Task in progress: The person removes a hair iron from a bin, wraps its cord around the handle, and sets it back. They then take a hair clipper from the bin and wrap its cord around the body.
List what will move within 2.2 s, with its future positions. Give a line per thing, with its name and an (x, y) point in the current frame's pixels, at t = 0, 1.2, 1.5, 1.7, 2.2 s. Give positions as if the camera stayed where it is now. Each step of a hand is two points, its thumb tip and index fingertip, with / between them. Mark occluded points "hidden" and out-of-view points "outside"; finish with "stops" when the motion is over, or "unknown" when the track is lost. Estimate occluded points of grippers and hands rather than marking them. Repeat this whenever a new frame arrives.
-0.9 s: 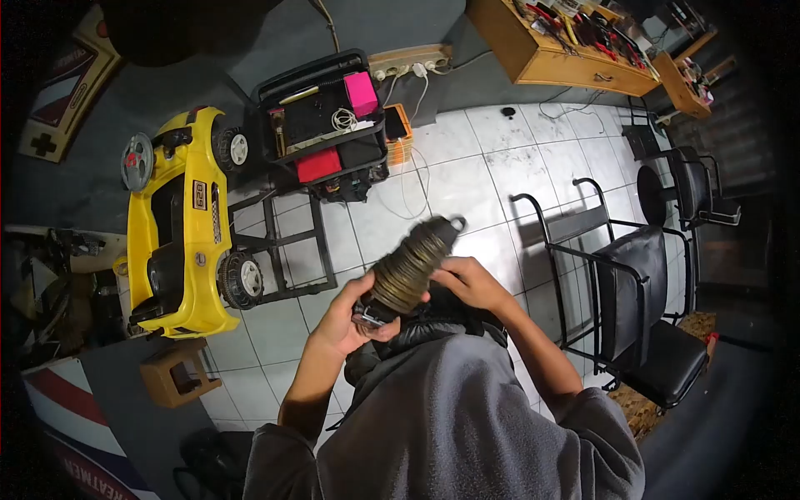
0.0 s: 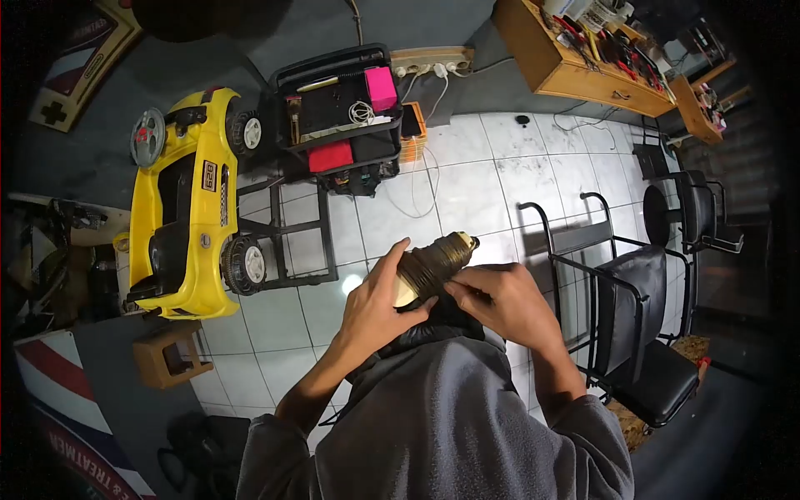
cream hair clipper with wound cord: (430, 267) (437, 284) (441, 287) (442, 274) (438, 258)
left hand: (428, 300)/(407, 243) (420, 317)/(428, 266) (427, 319)/(430, 270) (428, 307)/(424, 258) (436, 289)/(416, 233)
right hand: (455, 289)/(461, 282) (455, 275)/(446, 297) (457, 282)/(458, 300) (453, 296)/(459, 308) (461, 287)/(457, 286)

